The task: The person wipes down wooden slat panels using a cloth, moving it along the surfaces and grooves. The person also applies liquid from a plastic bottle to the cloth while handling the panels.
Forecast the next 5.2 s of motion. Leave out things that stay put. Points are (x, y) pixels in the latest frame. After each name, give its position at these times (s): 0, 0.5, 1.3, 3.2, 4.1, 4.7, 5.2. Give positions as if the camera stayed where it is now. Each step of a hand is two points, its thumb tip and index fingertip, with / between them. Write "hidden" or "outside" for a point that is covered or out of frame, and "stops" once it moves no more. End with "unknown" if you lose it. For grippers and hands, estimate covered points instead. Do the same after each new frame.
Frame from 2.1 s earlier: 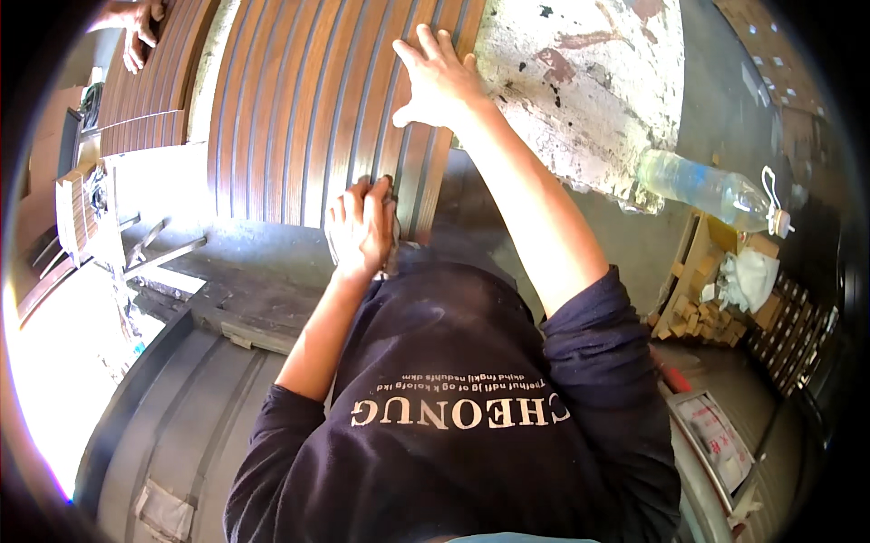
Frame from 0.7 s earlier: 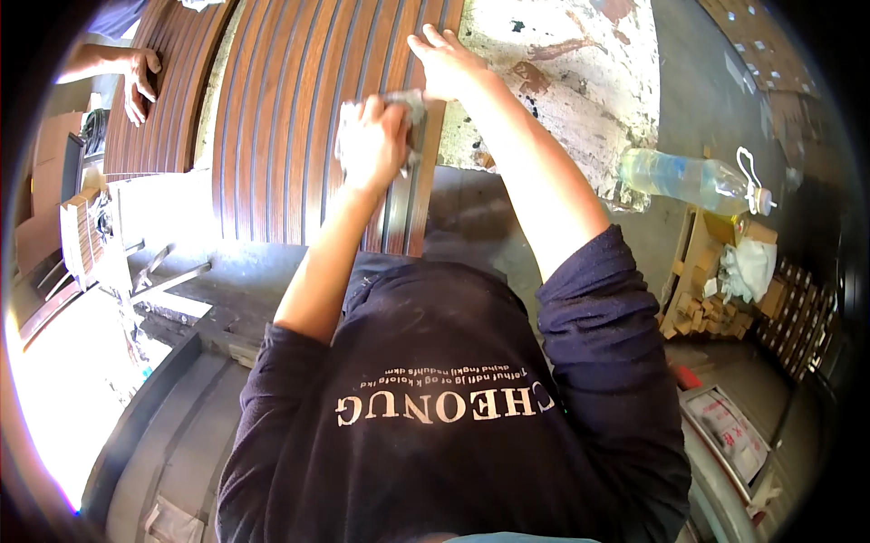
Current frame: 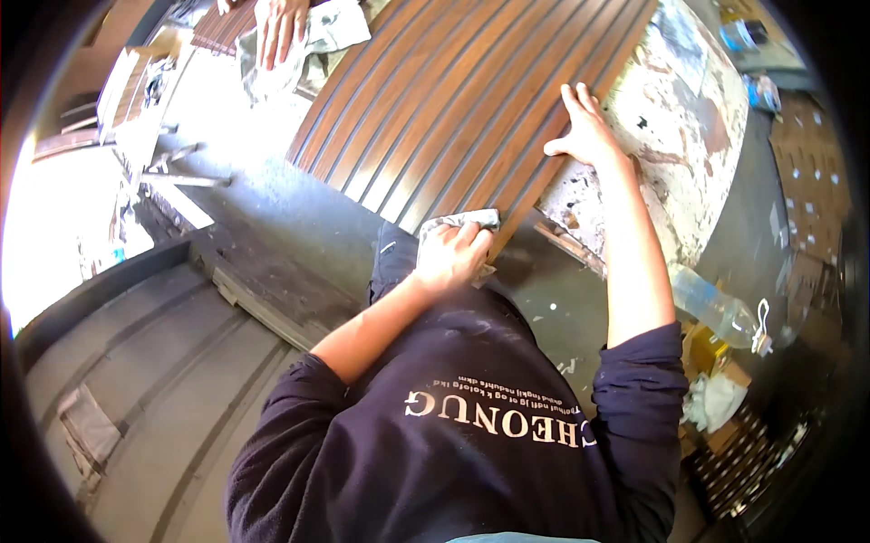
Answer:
small crumpled gray rag: (462, 228) (435, 219) (311, 149) (283, 146) (373, 96) (422, 36) (402, 39)
left hand: (475, 251)/(477, 243) (445, 231)/(442, 223) (329, 157)/(321, 154) (295, 151)/(282, 147) (372, 113)/(377, 94) (414, 48)/(422, 36) (393, 35)/(401, 32)
right hand: (554, 152)/(566, 83) (559, 151)/(572, 83) (564, 152)/(576, 82) (564, 151)/(577, 82) (528, 120)/(578, 107) (529, 131)/(563, 120) (519, 111)/(551, 100)

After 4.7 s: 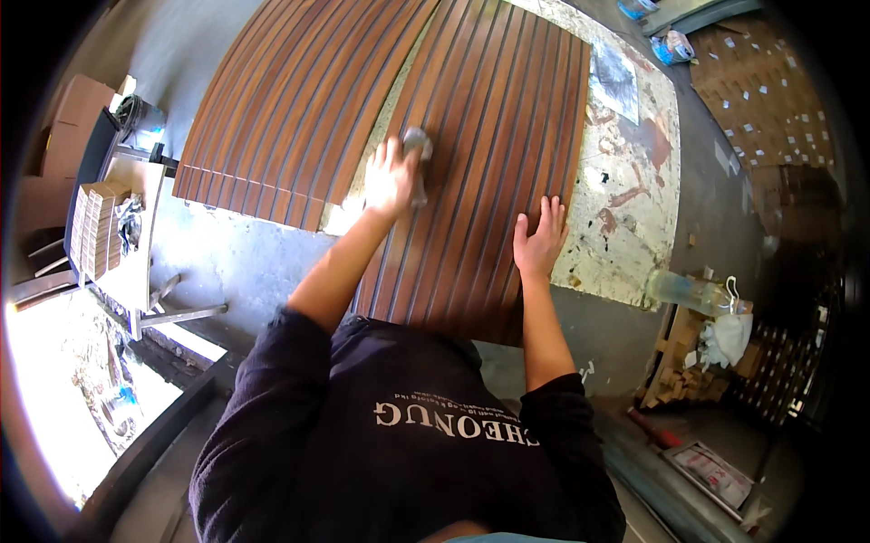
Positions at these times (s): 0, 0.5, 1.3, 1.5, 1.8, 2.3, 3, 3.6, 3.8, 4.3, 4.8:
brown wooden slat panel: (478, 156) (478, 156) (478, 156) (478, 156) (478, 156) (478, 156) (481, 134) (503, 185) (497, 191) (532, 215) (521, 318)
small crumpled gray rag: (415, 156) (393, 159) (437, 92) (493, 199) (439, 102) (364, 196) (353, 237) (406, 321) (406, 285) (447, 284) (442, 283)
left hand: (411, 170)/(414, 155) (385, 157)/(388, 151) (447, 108)/(441, 93) (488, 186)/(492, 170) (439, 115)/(439, 99) (372, 226)/(375, 203) (359, 250)/(349, 230) (414, 330)/(397, 310) (416, 298)/(399, 279) (449, 291)/(430, 270) (450, 295)/(441, 276)
right hand: (523, 218)/(546, 199) (514, 206)/(536, 189) (509, 209)/(535, 193) (508, 211)/(534, 195) (507, 208)/(532, 192) (516, 209)/(539, 194) (509, 251)/(538, 230) (550, 331)/(564, 314) (553, 339)/(554, 327) (535, 367)/(511, 351) (518, 449)/(510, 435)

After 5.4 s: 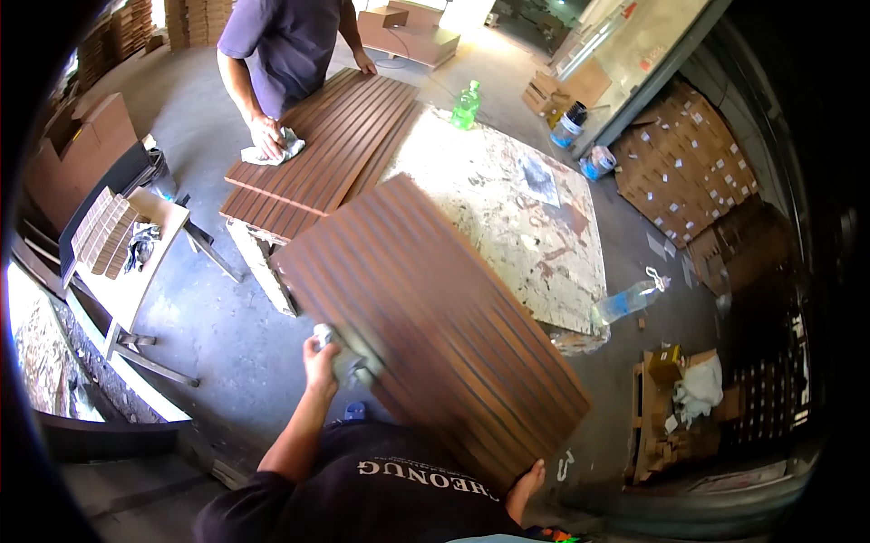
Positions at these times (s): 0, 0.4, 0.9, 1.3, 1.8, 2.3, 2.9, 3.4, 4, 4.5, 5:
brown wooden slat panel: (428, 326) (366, 323) (385, 290) (374, 268) (384, 262) (397, 269) stops
small crumpled gray rag: (337, 349) (294, 414) (356, 395) (374, 384) (380, 283) (403, 232) (408, 229) stops
stained blue-white cloth: (538, 178) (538, 178) (538, 178) (538, 178) (538, 178) (533, 182) (612, 211) (613, 223) (634, 146) (517, 185) (549, 190)
left hand: (335, 348)/(322, 336) (289, 406)/(287, 398) (345, 390)/(355, 381) (365, 379)/(369, 374) (394, 291)/(373, 276) (410, 244)/(398, 222) (415, 242)/(401, 220) stops
right hand: (542, 460)/(536, 460) (523, 332)/(519, 335) (505, 241)/(505, 246) (488, 204)/(494, 195) (477, 212)/(488, 197) (514, 186)/(524, 182) (599, 214)/(603, 205) (614, 218)/(616, 208) (636, 162)/(648, 149) (529, 192)/(524, 183) (510, 231)/(521, 216)

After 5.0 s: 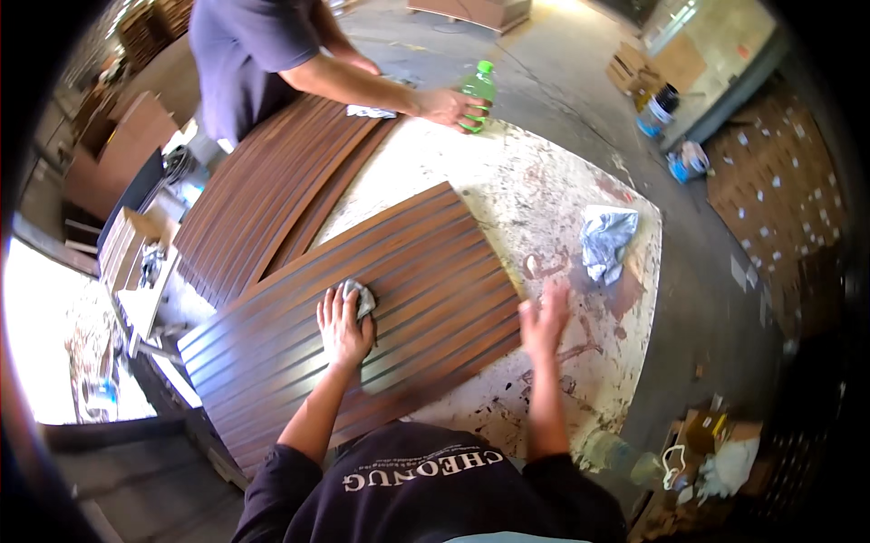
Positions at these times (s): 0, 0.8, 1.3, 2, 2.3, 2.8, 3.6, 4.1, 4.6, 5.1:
brown wooden slat panel: (360, 319) (340, 329) (350, 341) (399, 323) (390, 324) (397, 351) (383, 359) stops
small crumpled gray rag: (357, 297) (211, 420) (219, 451) (287, 447) (278, 413) (281, 439) (277, 412) stops
left hand: (365, 317)/(352, 291) (206, 408)/(205, 407) (209, 437)/(209, 434) (291, 439)/(284, 434) (284, 406)/(278, 404) (289, 437)/(280, 428) (284, 424)/(283, 415) (285, 413)/(286, 406) (282, 411)/(285, 405) (277, 409)/(283, 406)
right hand: (519, 305)/(543, 282) (476, 352)/(504, 325) (487, 336)/(504, 320) (439, 334)/(448, 306) (443, 332)/(450, 307) (456, 338)/(462, 312) unknown

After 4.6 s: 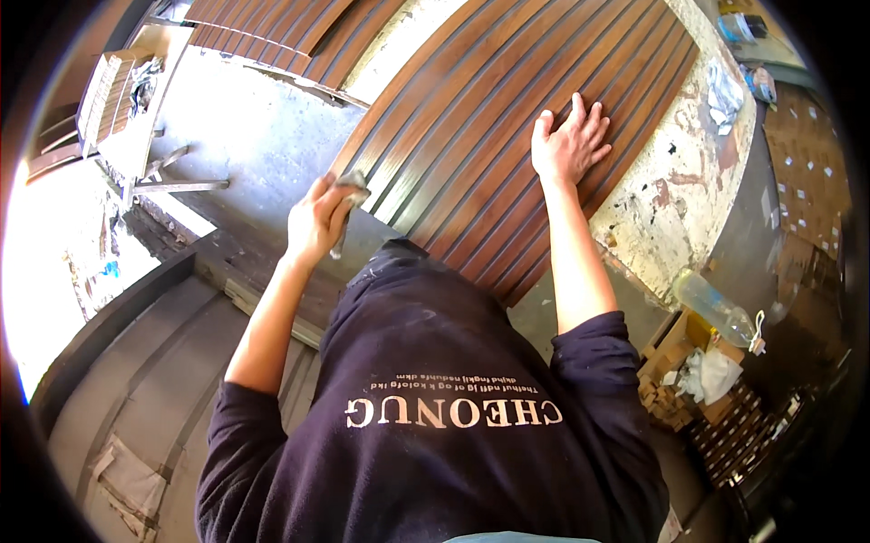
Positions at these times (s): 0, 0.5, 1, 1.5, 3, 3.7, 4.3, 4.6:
small crumpled gray rag: (349, 193) (347, 191) (357, 174) (370, 159) (488, 15) (432, 73) (317, 292) (318, 268)
left hand: (358, 192)/(362, 182) (349, 190)/(358, 185) (361, 167)/(367, 159) (373, 164)/(379, 155) (494, 9)/(499, 2) (436, 76)/(433, 61) (315, 289)/(313, 285) (320, 269)/(314, 262)

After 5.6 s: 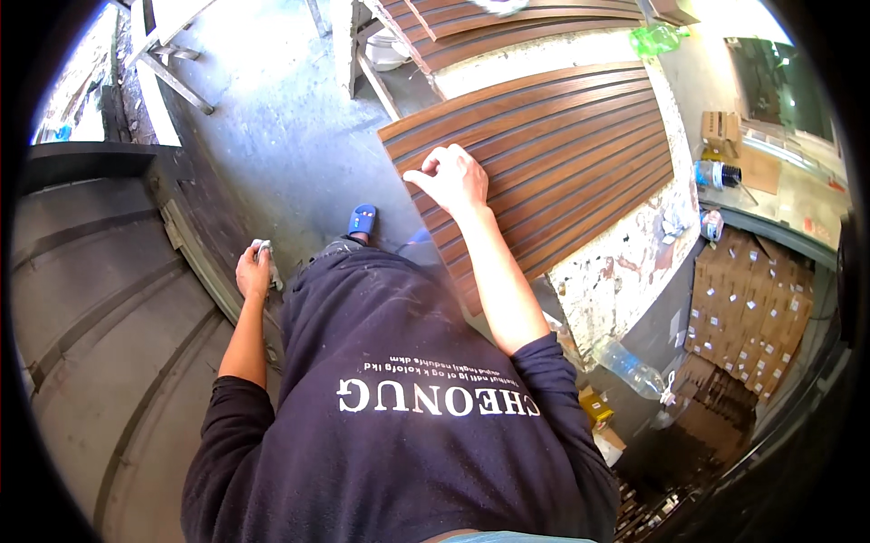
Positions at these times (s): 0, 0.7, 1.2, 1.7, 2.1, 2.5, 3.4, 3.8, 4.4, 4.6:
brown wooden slat panel: (544, 170) (544, 170) (544, 170) (544, 170) (544, 170) (544, 170) (544, 170) (529, 178) (525, 186) (534, 185)
small crumpled gray rag: (265, 257) (272, 252) (273, 257) (279, 243) (269, 243) (263, 226) (419, 197) (505, 156) (420, 269) (451, 275)
left hand: (266, 249)/(260, 246) (273, 247)/(266, 242) (275, 251)/(268, 247) (283, 238)/(276, 234) (274, 240)/(266, 236) (263, 211)/(263, 212) (410, 210)/(417, 201) (510, 152)/(509, 145) (418, 276)/(418, 256) (447, 283)/(452, 274)
right hand: (413, 176)/(432, 172) (419, 173)/(437, 171) (476, 146)/(499, 134) (424, 185)/(472, 146) (428, 163)/(447, 161) (447, 153)/(493, 129) (547, 209)/(584, 203) (544, 208)/(581, 200) (589, 217)/(615, 204) unknown

